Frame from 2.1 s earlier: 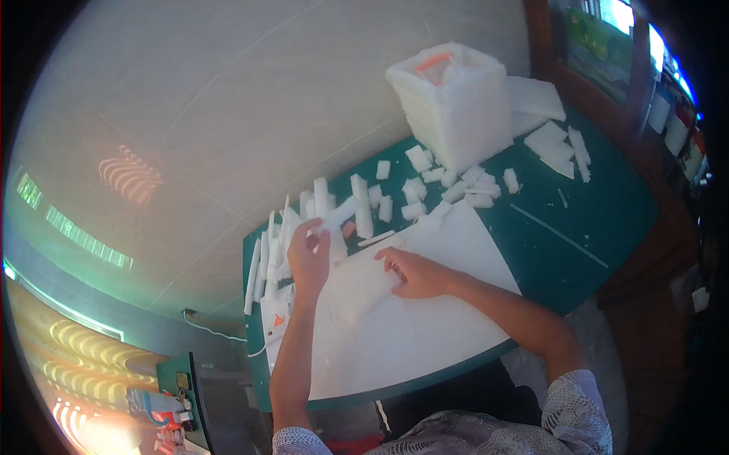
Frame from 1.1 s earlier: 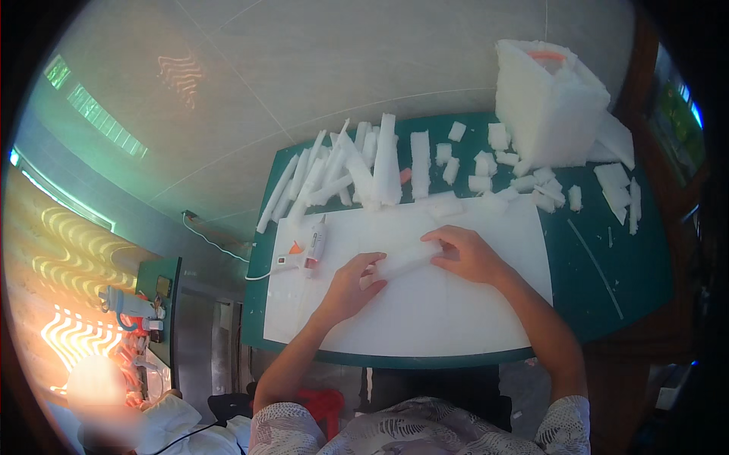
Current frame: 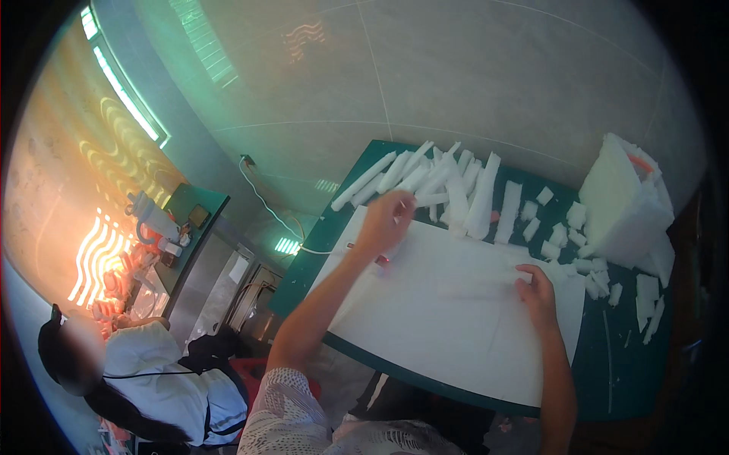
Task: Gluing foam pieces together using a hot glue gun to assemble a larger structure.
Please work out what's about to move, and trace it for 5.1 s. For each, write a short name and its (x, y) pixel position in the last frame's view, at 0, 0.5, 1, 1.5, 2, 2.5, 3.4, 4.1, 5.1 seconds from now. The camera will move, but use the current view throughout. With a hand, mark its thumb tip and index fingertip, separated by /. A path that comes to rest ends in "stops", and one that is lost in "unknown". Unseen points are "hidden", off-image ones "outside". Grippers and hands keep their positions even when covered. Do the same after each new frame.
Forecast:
stacked white foam strips: (480, 284) (480, 283) (482, 286) (483, 282) (533, 261) (540, 260) (510, 282) (505, 284) (472, 317)
thick white foam strip: hidden hidden (461, 234) (461, 234) (461, 234) (459, 242) (460, 209) stops
short white foam strip: hidden hidden hidden hidden hidden hidden hidden (519, 273) (519, 291)
left hand: (411, 211)/(411, 204) (395, 184)/(386, 175) (460, 288)/(476, 270) (445, 275)/(464, 268) (462, 296)/(475, 269) (444, 264)/(460, 239) (461, 186)/(466, 155) (459, 282)/(468, 263) (485, 277)/(496, 270)
right hand: (517, 284)/(517, 271) (513, 282)/(512, 272) (495, 296)/(505, 260) (497, 293)/(502, 267) (547, 269)/(546, 253) (559, 266)/(553, 252) (523, 279)/(517, 264) (514, 283)/(512, 264) (497, 297)/(499, 277)

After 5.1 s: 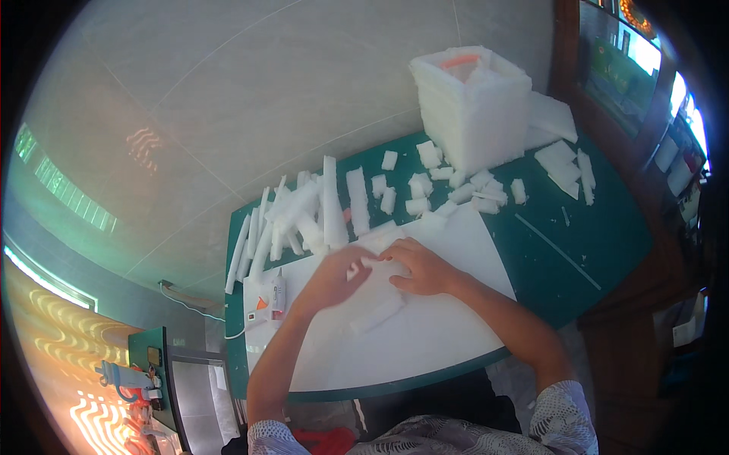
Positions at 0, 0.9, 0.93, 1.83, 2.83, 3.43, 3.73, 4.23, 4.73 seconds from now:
flat rectangular foam piece: hidden hidden hidden (477, 197) (396, 180) (366, 278) (357, 290) (336, 297) (338, 296)
left hand: (368, 272)/(374, 259) (398, 190)/(402, 181) (396, 189)/(400, 181) (446, 199)/(465, 201) (377, 208)/(385, 199) (355, 289)/(364, 284) (348, 297)/(357, 293) (326, 305)/(334, 299) (328, 302)/(337, 295)
right hand: (396, 279)/(384, 261) (387, 281)/(383, 268) (388, 280)/(384, 268) (384, 280)/(380, 269) (388, 269)/(387, 258) (386, 272)/(381, 261) (395, 262)/(388, 245) (422, 186)/(421, 166) (448, 173)/(435, 162)

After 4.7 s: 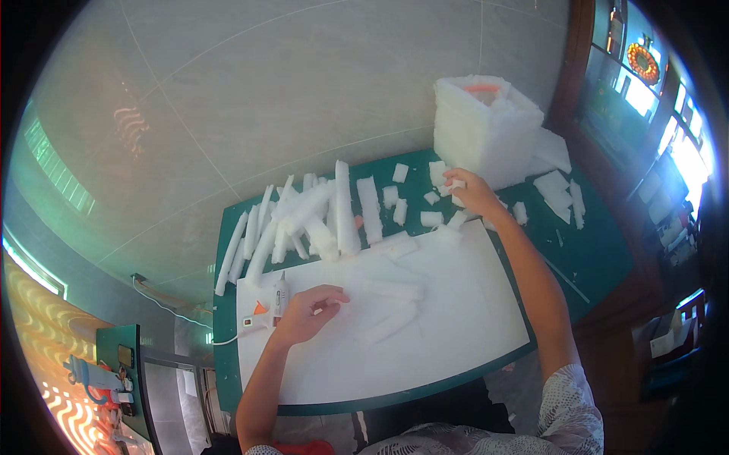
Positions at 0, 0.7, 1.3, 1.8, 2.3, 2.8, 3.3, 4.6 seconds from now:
flat rectangular foam piece: (345, 304) (340, 309) (347, 317) (345, 320) (351, 322) (360, 331) (362, 333) (365, 338)
small white foam slab: hidden hidden (449, 231) (456, 219) (450, 224) (372, 290) (379, 294) (375, 301)
left hand: (334, 309)/(345, 302) (330, 312)/(337, 298) (338, 318)/(348, 301) (339, 323)/(348, 305) (343, 323)/(353, 305) (356, 333)/(368, 314) (357, 334)/(368, 313) (363, 345)/(368, 326)
right hand: (456, 191)/(445, 179) (455, 246)/(449, 224) (453, 246)/(443, 223) (458, 223)/(451, 202) (458, 225)/(458, 200) (381, 303)/(379, 277) (390, 306)/(384, 273) (382, 312)/(378, 284)

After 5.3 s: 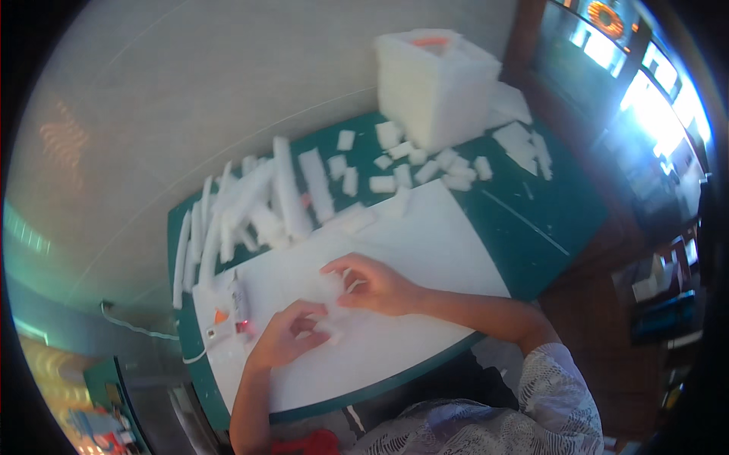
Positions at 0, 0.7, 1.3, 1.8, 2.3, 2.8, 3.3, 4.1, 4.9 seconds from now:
flat rectangular foam piece: (329, 329) (332, 327) (335, 326) (340, 325) (343, 327) (343, 329) (343, 327) (336, 317) (339, 310)
small white foam slab: (334, 293) (337, 290) (342, 291) (343, 290) (345, 283) (344, 290) (345, 290) (339, 286) hidden
left hand: (324, 337)/(325, 313) (323, 337)/(332, 318) (327, 332)/(337, 316) (329, 333)/(344, 315) (333, 337)/(349, 320) (333, 337)/(349, 318) (334, 336)/(352, 317) (328, 340)/(341, 314) (328, 339)/(342, 320)
right hand: (341, 303)/(327, 269) (343, 303)/(340, 275) (349, 297)/(345, 275) (350, 295)/(350, 273) (349, 284)/(356, 264) (349, 297)/(353, 273) (350, 299)/(345, 266) (350, 278)/(352, 274) (383, 213)/(378, 214)

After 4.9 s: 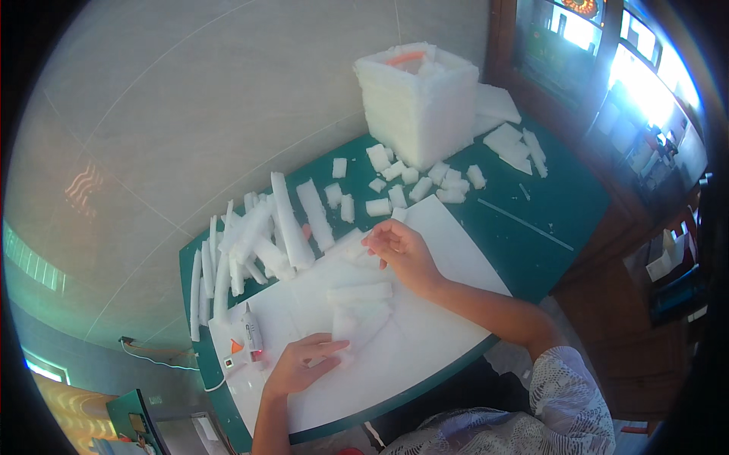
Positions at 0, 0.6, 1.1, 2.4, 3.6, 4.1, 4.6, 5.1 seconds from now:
flat rectangular foam piece: (344, 336) (340, 327) (269, 283) (362, 166) (379, 212) (376, 212) (369, 212) (358, 218)
small white foam block: hidden (356, 247) (356, 247) (356, 247) (354, 243) (355, 224) stops
left hand: (336, 363)/(347, 344) (334, 360)/(343, 337) (282, 332)/(279, 300) (361, 213)/(373, 178) (357, 253)/(348, 239) (353, 233)/(342, 219) (360, 233)/(349, 219) (357, 235)/(343, 217)
right hand: (373, 239)/(370, 241) (364, 252)/(367, 246) (412, 198)/(414, 192) (397, 208)/(397, 192) (382, 212)/(371, 210) (378, 216)/(371, 215) (378, 219)/(363, 210) (375, 223)/(361, 217)

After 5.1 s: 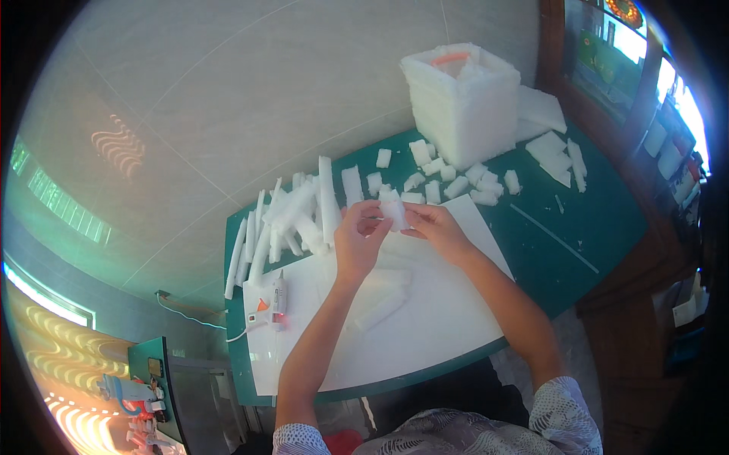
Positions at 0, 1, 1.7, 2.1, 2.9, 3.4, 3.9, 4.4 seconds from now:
white hot glue gun: (277, 300) (277, 300) (277, 300) (277, 300) (279, 307) (275, 287) (307, 296) (304, 295)
flat rectangular foam piece: (392, 207) (392, 212) (382, 242) (395, 225) (400, 231) (394, 247) (392, 251) (390, 255)
left hand: (388, 222)/(378, 204) (394, 229)/(376, 208) (383, 253)/(374, 233) (275, 294)/(276, 280) (268, 327)/(271, 307) (288, 309)/(288, 292) (315, 312)/(312, 311) (313, 311)/(315, 304)
right hand: (407, 214)/(396, 206) (405, 217)/(396, 209) (382, 261)/(381, 242) (397, 241)/(398, 222) (405, 244)/(403, 224) (399, 259)/(395, 243) (397, 265)/(392, 248) (395, 268)/(389, 250)

